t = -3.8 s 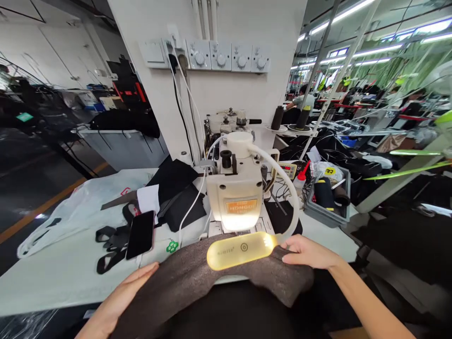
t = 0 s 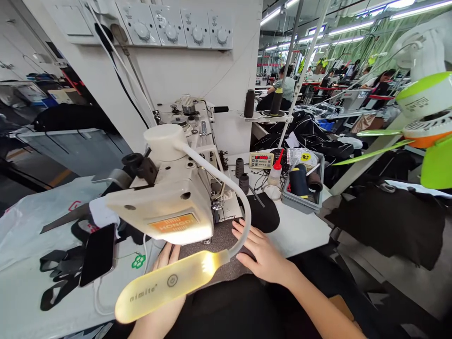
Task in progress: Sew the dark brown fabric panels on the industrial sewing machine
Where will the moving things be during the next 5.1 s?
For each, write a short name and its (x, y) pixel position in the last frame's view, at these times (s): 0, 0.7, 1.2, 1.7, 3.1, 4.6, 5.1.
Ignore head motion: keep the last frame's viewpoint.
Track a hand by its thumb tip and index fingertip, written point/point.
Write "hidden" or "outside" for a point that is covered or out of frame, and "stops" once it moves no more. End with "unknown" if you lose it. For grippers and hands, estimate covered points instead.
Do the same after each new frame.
dark brown fabric panel: (222, 287) (217, 284) (216, 285) (212, 276) (209, 292) stops

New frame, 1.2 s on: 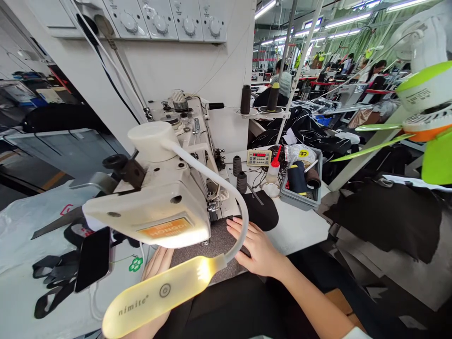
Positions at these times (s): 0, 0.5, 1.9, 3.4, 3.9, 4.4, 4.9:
dark brown fabric panel: (215, 287) (211, 278) (208, 295) (207, 299) (211, 297) (199, 303) (210, 301)
left hand: (175, 274)/(172, 247) (180, 265)/(176, 240) (180, 273)/(173, 246) (179, 265)/(176, 240) (189, 267)/(189, 242) (167, 275)/(171, 244) (183, 269)/(184, 239)
right hand: (235, 251)/(226, 230) (235, 250)/(226, 230) (235, 256)/(227, 236) (234, 248)/(224, 231) (237, 249)/(229, 232) (217, 261)/(209, 237) (239, 254)/(231, 230)

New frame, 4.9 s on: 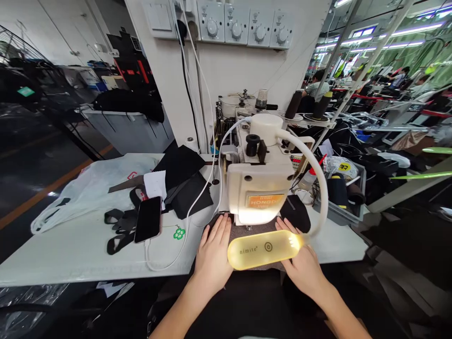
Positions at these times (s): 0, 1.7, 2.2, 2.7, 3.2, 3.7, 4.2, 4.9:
dark brown fabric panel: (254, 280) (247, 259) (249, 260) (251, 261) (254, 269) (252, 272) (254, 263) (248, 270)

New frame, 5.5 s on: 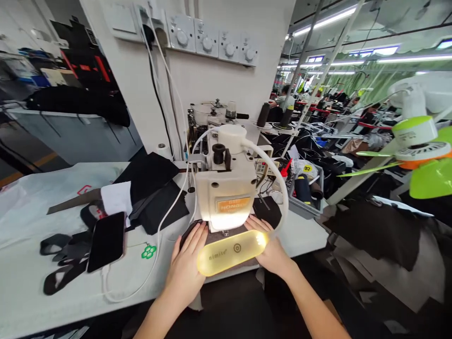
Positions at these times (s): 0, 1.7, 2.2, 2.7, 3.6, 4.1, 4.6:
dark brown fabric panel: (232, 281) (243, 313) (233, 309) (234, 313) (222, 289) (220, 289) (206, 276)
left hand: (202, 252)/(208, 229) (196, 262)/(195, 239) (185, 259)/(184, 242) (180, 255)/(184, 249) (156, 242)/(155, 238) (156, 237)/(159, 237) (157, 237)/(161, 237)

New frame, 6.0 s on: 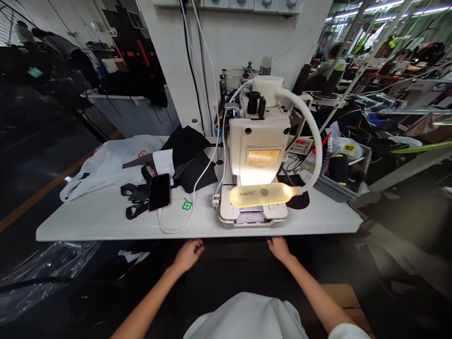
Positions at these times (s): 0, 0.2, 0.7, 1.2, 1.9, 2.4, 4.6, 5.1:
dark brown fabric panel: (234, 262) (232, 274) (245, 304) (359, 267) (441, 221) stops
dark brown fabric panel: hidden hidden hidden (247, 268) (251, 264) (228, 272) (256, 232) (255, 231)
left hand: (202, 250)/(201, 245) (213, 274)/(213, 278) (225, 321)/(224, 307) (210, 270)/(212, 269) (215, 263)/(216, 268) (212, 287)/(214, 282) (234, 207)/(232, 194) (232, 208)/(230, 195)

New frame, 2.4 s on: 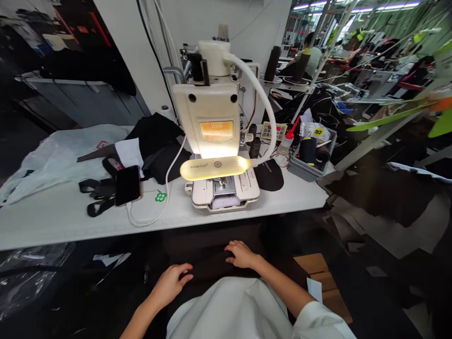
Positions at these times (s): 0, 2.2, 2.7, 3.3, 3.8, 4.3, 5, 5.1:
dark brown fabric panel: (208, 259) (228, 215) (227, 214) (227, 216) stops
left hand: (191, 275)/(193, 270) (206, 193)/(204, 181) (204, 195)/(203, 182) (206, 194)/(203, 179) (207, 193)/(200, 173) (206, 194)/(200, 176) (205, 198)/(201, 181) (205, 199)/(201, 182)
right hand: (226, 262)/(222, 253) (246, 189)/(242, 170) (246, 188)/(242, 171) (246, 189)/(242, 172) (246, 188)/(242, 172) (246, 190)/(242, 172) (247, 193)/(242, 177) (247, 193)/(242, 177)

